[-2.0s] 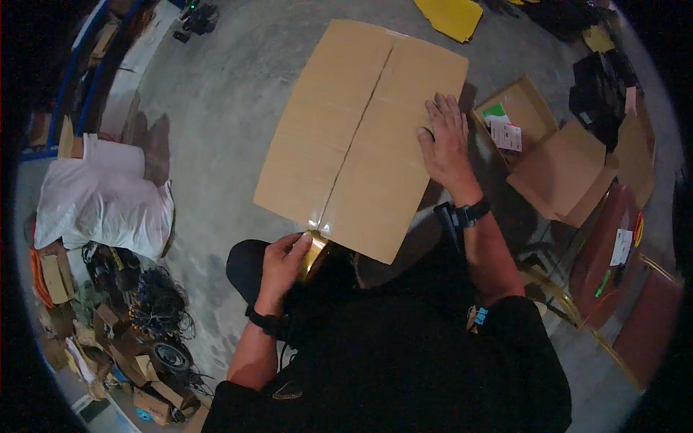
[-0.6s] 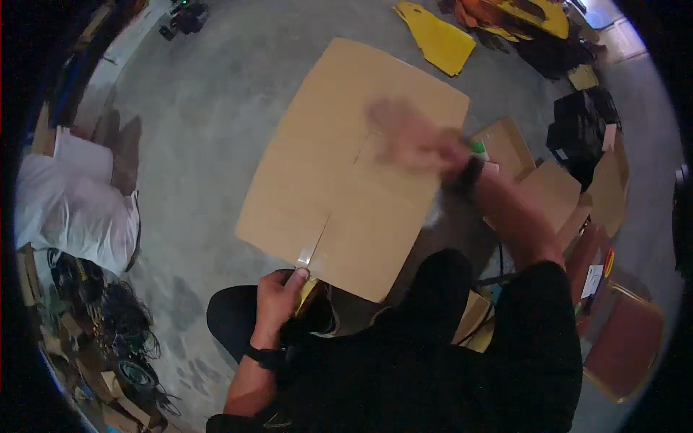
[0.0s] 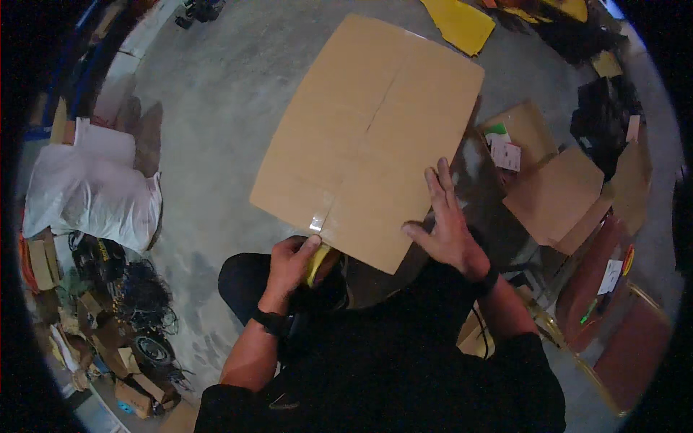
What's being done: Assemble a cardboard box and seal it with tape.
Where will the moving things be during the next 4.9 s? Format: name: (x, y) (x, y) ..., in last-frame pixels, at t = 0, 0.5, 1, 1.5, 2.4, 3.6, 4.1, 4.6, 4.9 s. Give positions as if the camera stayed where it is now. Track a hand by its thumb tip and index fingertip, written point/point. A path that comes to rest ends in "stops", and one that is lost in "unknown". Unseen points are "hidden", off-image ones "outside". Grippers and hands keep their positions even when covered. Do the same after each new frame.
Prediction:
large brown cardboard box: (366, 141) (400, 110) (394, 113) (398, 117) stops
yellowish roll of clear packing tape: (319, 264) (424, 222) (405, 224) (395, 253) (409, 220) (400, 255) (401, 255) (404, 246) (404, 240)
scissors with red and yellow handles: (628, 262) (628, 262) (628, 262) (628, 262) (628, 262) (625, 255) (622, 259) (644, 291) (564, 250)
left hand: (315, 237)/(316, 247) (409, 215)/(400, 218) (405, 182)/(408, 148) (395, 194)/(404, 144) (395, 239)/(401, 219) (396, 250)/(400, 244) (405, 246)/(404, 241) (403, 243)/(401, 239) (402, 239)/(400, 237)
right hand: (416, 227)/(436, 173) (498, 157)/(507, 132) (395, 255)/(411, 217) (401, 244)/(401, 240) (405, 222)/(410, 213) (620, 261)/(623, 261) (618, 262)/(625, 260) (624, 279)/(624, 272) (556, 262)/(551, 247)

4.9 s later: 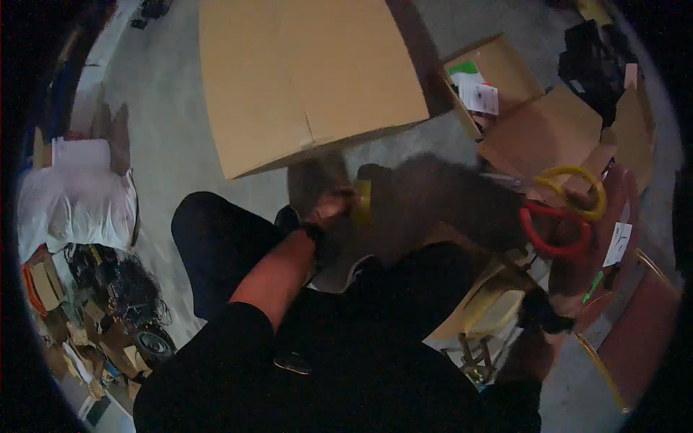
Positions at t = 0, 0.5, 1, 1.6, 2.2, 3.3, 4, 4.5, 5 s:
yellowish roll of clear packing tape: (362, 201) (364, 198) (357, 168) (354, 166) (353, 168) (359, 173) (354, 168) (352, 174) (377, 185)
scissors with red and yellow handles: (552, 206) (430, 224) (424, 202) (429, 229) (414, 183) (393, 162) (411, 166) (438, 203) hidden
left hand: (358, 201)/(359, 198) (362, 205)/(362, 197) (355, 160)/(355, 155) (350, 156)/(348, 152) (350, 155)/(349, 152) (355, 164)/(354, 161) (351, 162)/(350, 157) (349, 170)/(350, 168) (370, 173)/(374, 171)
right hand: (543, 223)/(534, 202) (458, 268)/(435, 249) (444, 221)/(442, 230) (434, 229)/(432, 225) (426, 189)/(427, 177) (400, 169)/(385, 148) (418, 178)/(413, 158) (442, 208)/(443, 193) (396, 176)/(396, 164)

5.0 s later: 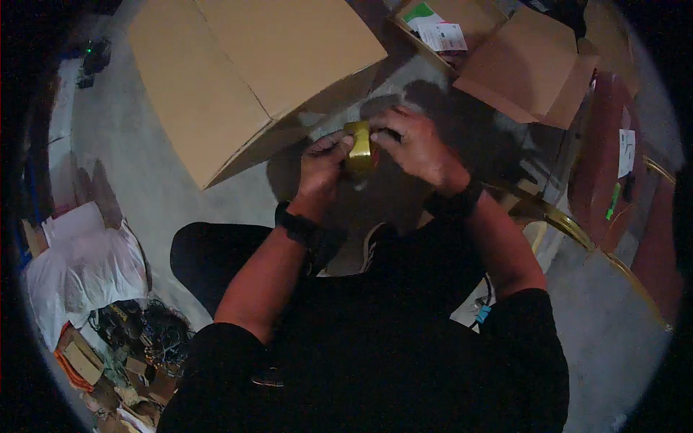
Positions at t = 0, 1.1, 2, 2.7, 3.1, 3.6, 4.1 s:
yellowish roll of clear packing tape: (361, 148) (357, 150) (330, 234) (323, 225) (131, 90) (182, 55) (193, 42)
left hand: (350, 139)/(354, 135) (351, 141)/(353, 138) (324, 247)/(327, 241) (310, 236)/(314, 231) (102, 115)/(107, 92) (132, 90)/(154, 71) (146, 73)/(164, 59)
right hand: (378, 133)/(374, 121) (373, 132)/(371, 125) (310, 144)/(292, 128) (320, 100)/(320, 89) (327, 86)/(304, 90) (301, 98)/(281, 91) (291, 37)/outside

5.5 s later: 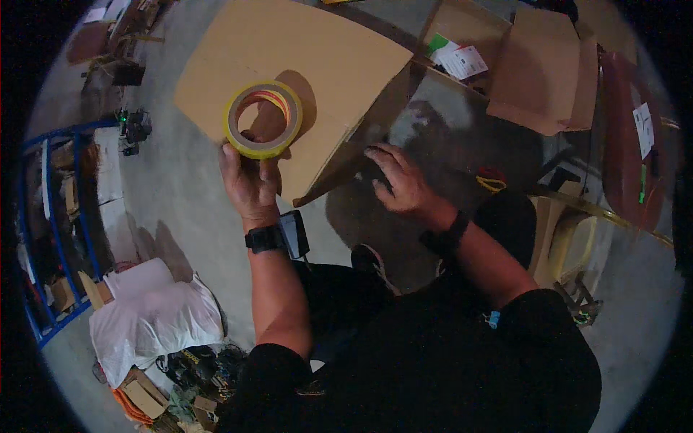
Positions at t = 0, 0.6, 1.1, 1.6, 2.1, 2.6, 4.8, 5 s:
large brown cardboard box: (298, 89) (290, 86) (343, 90) (334, 102) (325, 90) stops
yellowish roll of clear packing tape: (263, 119) (265, 118) (309, 157) (321, 173) (312, 148) (294, 160) hidden hidden
left hand: (221, 146)/(238, 132) (225, 147)/(238, 135) (252, 163)/(263, 150) (273, 191)/(282, 175) (272, 152)/(285, 138) (252, 149)/(268, 139) unknown
right hand: (378, 182)/(370, 150) (392, 66)/(405, 35) (443, 189)/(452, 142) (458, 152)/(449, 120) (388, 147)/(382, 89) (321, 210)/(305, 163) unknown

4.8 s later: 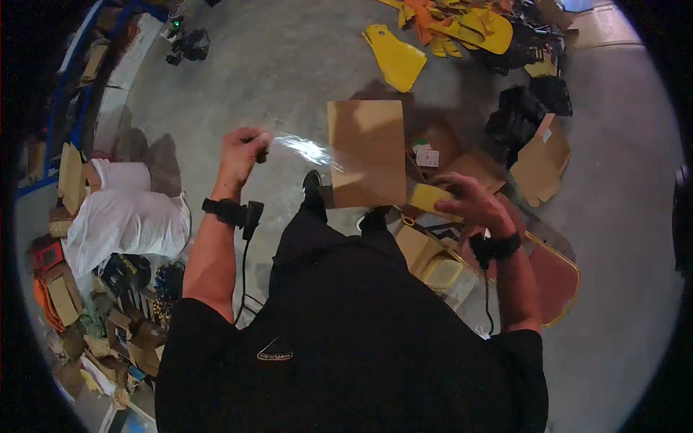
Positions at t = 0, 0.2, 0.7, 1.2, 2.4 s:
yellowish roll of clear packing tape: (431, 199) (472, 200) (541, 170) (540, 169) (402, 142)
left hand: (268, 135)/(268, 137) (253, 148)/(252, 150) (285, 162)/(286, 163) (327, 154)/(328, 156) (345, 158)/(342, 161)
right hand: (437, 207)/(432, 185) (478, 205)/(477, 195) (546, 156)/(550, 149) (542, 141)/(554, 141) (385, 116)/(416, 125)

